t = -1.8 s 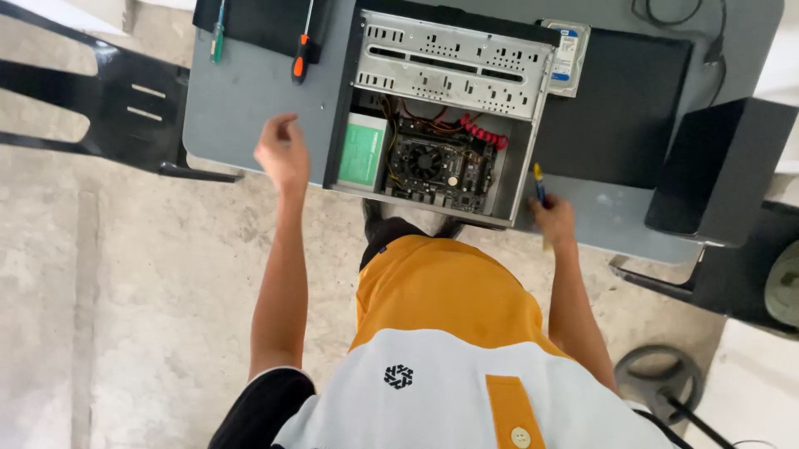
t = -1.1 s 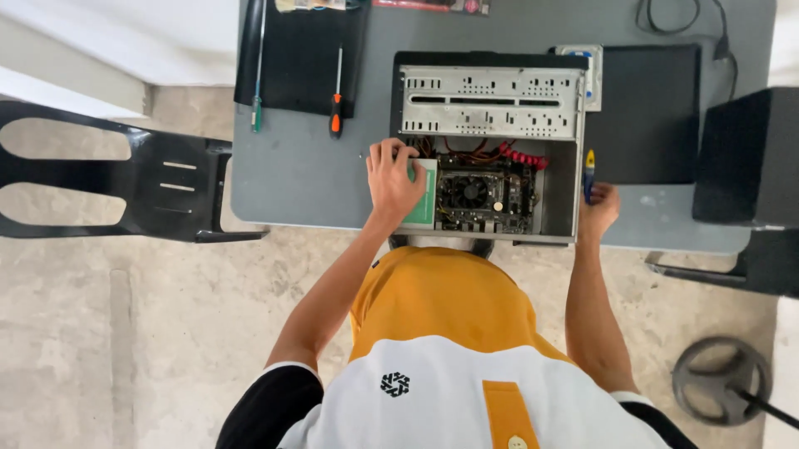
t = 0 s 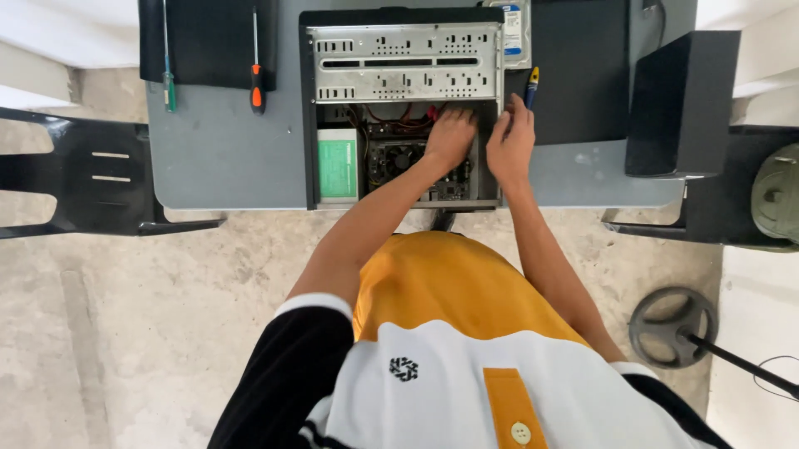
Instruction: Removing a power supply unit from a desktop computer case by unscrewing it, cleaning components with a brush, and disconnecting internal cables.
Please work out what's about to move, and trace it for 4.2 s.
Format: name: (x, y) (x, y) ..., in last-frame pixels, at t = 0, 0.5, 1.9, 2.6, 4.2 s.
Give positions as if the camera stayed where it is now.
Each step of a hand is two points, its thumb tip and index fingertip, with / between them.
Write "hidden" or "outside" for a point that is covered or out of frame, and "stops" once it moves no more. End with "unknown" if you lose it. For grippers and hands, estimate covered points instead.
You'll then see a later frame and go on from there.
red coiled SATA cable: (434, 115) (440, 120) (375, 144) (339, 135) outside
left hand: (464, 133)/(473, 122) (489, 122)/(492, 122) (350, 89)/(371, 84) (382, 77)/(407, 66) outside
right hand: (508, 112)/(513, 93) (506, 114)/(507, 100) (515, 104)/(536, 103) (445, 117)/(485, 86) unknown

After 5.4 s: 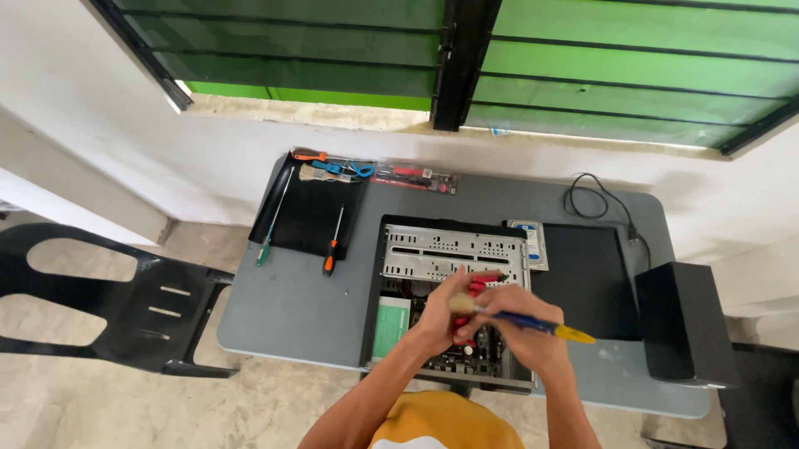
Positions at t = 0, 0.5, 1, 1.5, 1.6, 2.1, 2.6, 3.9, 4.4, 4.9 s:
blue and yellow paintbrush: (522, 321) (557, 300) (544, 294) (529, 301) (528, 287) (517, 312) (583, 285) (608, 299) (636, 303) (637, 309)
red coiled SATA cable: (469, 303) (452, 309) (461, 310) (450, 308) (451, 307) (456, 303) (460, 288) (478, 273) (479, 283) (476, 289)
left hand: (464, 266)/(496, 273) (455, 269)/(487, 279) (467, 281)/(490, 304) (453, 272)/(482, 283) (453, 275)/(479, 284) (445, 271)/(481, 282) (463, 251)/(499, 262) (475, 236)/(515, 245) (487, 240)/(502, 262) (480, 235)/(498, 264)
right hand: (490, 310)/(497, 305) (503, 299)/(517, 296) (509, 295)/(515, 301) (492, 302)/(502, 298) (500, 288)/(507, 292) (481, 306)/(493, 300) (516, 277)/(531, 279) (559, 271)/(588, 273) (577, 271)/(608, 275) (571, 283)/(601, 282)

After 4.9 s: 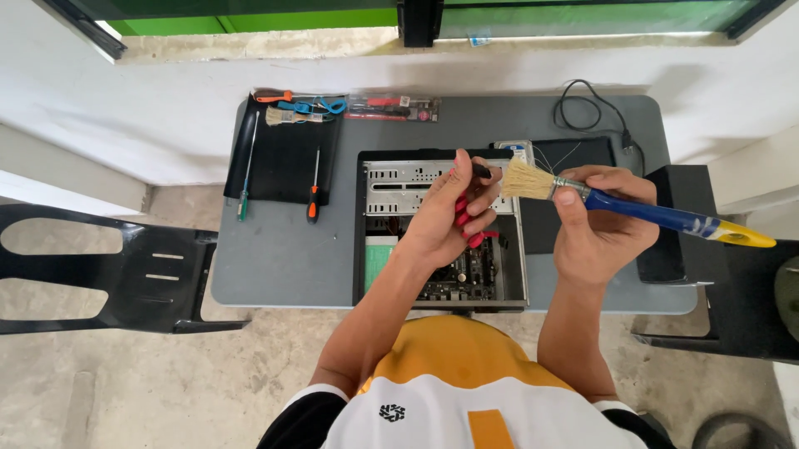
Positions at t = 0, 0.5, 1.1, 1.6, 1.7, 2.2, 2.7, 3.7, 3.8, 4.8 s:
blue and yellow paintbrush: (634, 210) (625, 222) (612, 223) (612, 220) (613, 220) (625, 221) (628, 220) (635, 222) (637, 223) (648, 228)
left hand: (463, 151)/(484, 181) (468, 153)/(489, 176) (459, 145)/(481, 171) (460, 145)/(480, 172) (460, 146)/(481, 173) (464, 148)/(483, 173) (469, 153)/(485, 173) (474, 151)/(486, 189) stops
right hand: (563, 190)/(596, 186) (547, 193)/(584, 192) (535, 190)/(572, 195) (533, 188)/(569, 192) (535, 188)/(571, 192) (548, 189)/(587, 192) (554, 194)/(591, 193) (585, 199)/(597, 192) (588, 200)/(599, 194) (597, 205)/(605, 199)

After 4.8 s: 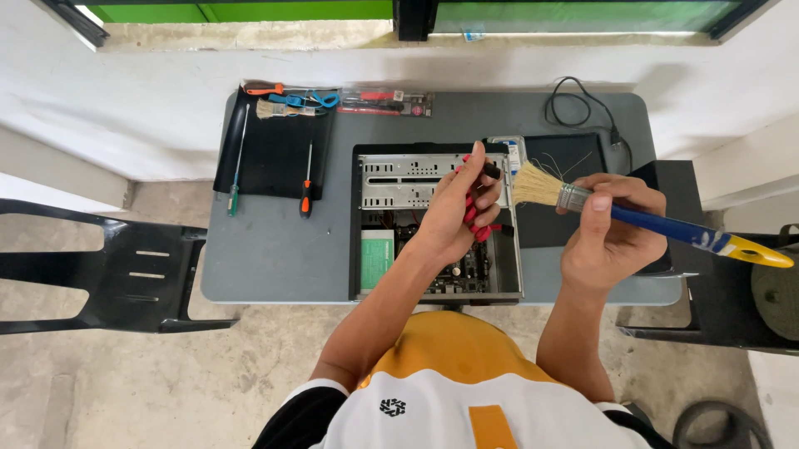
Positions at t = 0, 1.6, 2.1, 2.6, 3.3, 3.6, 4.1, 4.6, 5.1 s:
blue and yellow paintbrush: (647, 221) hidden hidden outside (515, 212) (596, 216) outside (518, 194) (555, 192)
red coiled SATA cable: (472, 207) hidden hidden (312, 190) (395, 232) (393, 231) (364, 225) (406, 228) (401, 236)
right hand: (598, 198)/(604, 193) outside unknown

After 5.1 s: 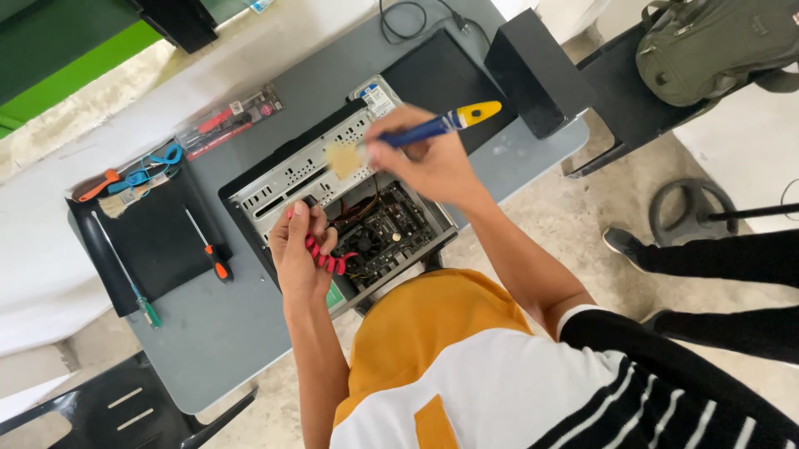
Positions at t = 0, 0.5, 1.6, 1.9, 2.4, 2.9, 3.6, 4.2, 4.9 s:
blue and yellow paintbrush: (415, 135) (395, 145) (390, 152) (396, 150) (390, 157) (403, 146) (401, 167) (424, 175) (423, 192)
red coiled SATA cable: (317, 254) (317, 258) (316, 260) (316, 262) (317, 259) (312, 256) (330, 252) (340, 241) (341, 212)
left hand: (301, 204)/(317, 206) (308, 209)/(321, 210) (306, 216)/(319, 220) (303, 217)/(319, 220) (305, 210)/(325, 203) (300, 212)/(315, 220) (321, 206)/(332, 211) (322, 183)/(339, 178) (295, 186)/(319, 168)
right hand: (366, 158)/(360, 144) (353, 171)/(342, 157) (349, 175)/(341, 157) (352, 170)/(343, 154) (350, 173)/(340, 161) (361, 164)/(353, 151) (365, 180)/(358, 165) (374, 190)/(378, 178) (369, 215)/(369, 204)

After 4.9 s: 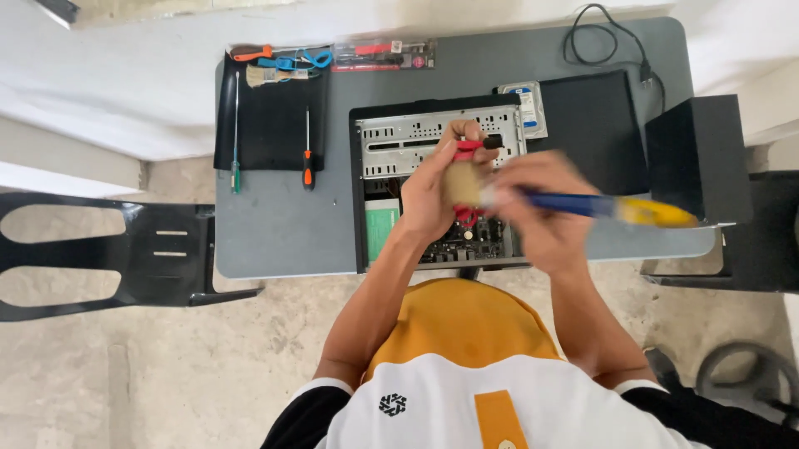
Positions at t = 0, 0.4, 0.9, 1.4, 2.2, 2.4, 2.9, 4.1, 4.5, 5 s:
blue and yellow paintbrush: (566, 203) (541, 215) (565, 197) (518, 215) (571, 201) (548, 200) (540, 214) (589, 185) (585, 192) (615, 188)
red coiled SATA cable: (466, 181) (454, 170) (453, 189) (441, 194) (443, 176) (446, 166) (451, 190) (476, 177) (480, 142) (490, 137)
left hand: (444, 135)/(470, 131) (438, 151)/(462, 138) (447, 157)/(460, 142) (444, 136)/(452, 148) (428, 115)/(459, 129) (438, 108)/(464, 133) (440, 116)/(476, 126) (446, 108)/(500, 130) (464, 106)/(532, 98) (481, 113)/(518, 79)
right hand: (502, 196)/(504, 187) (481, 205)/(482, 203) (517, 178)/(513, 170) (474, 197)/(472, 190) (496, 192)/(497, 186) (488, 186)/(487, 184) (483, 181)/(485, 175) (538, 153)/(539, 147) (519, 171)/(522, 163) (550, 156)/(553, 152)

